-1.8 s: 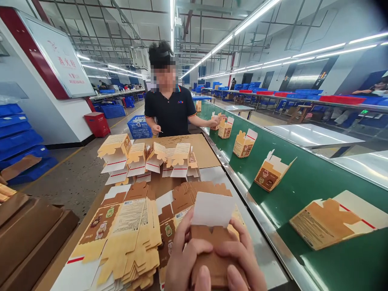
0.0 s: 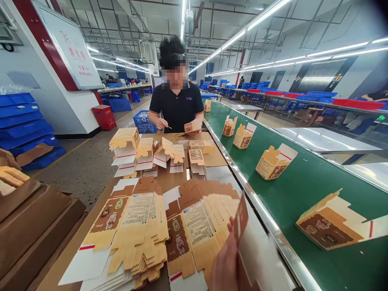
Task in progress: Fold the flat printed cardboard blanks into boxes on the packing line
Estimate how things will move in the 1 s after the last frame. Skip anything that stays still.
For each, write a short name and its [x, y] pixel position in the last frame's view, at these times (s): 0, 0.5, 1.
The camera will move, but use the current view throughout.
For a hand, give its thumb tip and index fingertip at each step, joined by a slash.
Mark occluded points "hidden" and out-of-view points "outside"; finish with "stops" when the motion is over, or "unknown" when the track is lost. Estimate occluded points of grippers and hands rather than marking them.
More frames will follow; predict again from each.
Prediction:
brown and yellow printed carton: [213, 243] [227, 254] [251, 242]

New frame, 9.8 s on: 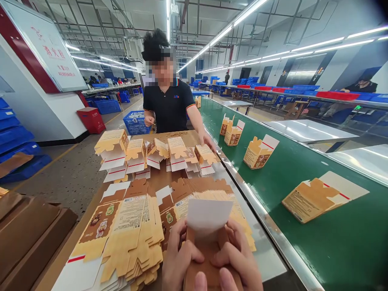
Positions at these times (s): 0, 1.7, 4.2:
brown and yellow printed carton: [208, 251] [156, 157] hidden
brown and yellow printed carton: hidden [184, 219] [160, 142]
left hand: [202, 259]/[214, 259] [162, 165]/[158, 160] [165, 146]/[160, 139]
right hand: [229, 262]/[214, 269] [200, 235]/[209, 208] [214, 225]/[208, 220]

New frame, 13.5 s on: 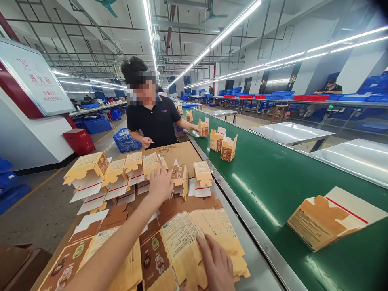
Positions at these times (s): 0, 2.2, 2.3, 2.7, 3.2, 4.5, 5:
brown and yellow printed carton: [153, 167] [134, 167] stops
brown and yellow printed carton: [173, 247] [198, 278] [196, 282] [218, 273] [183, 174] [172, 179] [172, 179]
brown and yellow printed carton: hidden hidden hidden [180, 237] [180, 237] hidden outside
left hand: [177, 181]/[175, 173] [175, 284]/[180, 256] outside/[179, 268] outside/[191, 237] [189, 177]/[185, 168] unknown

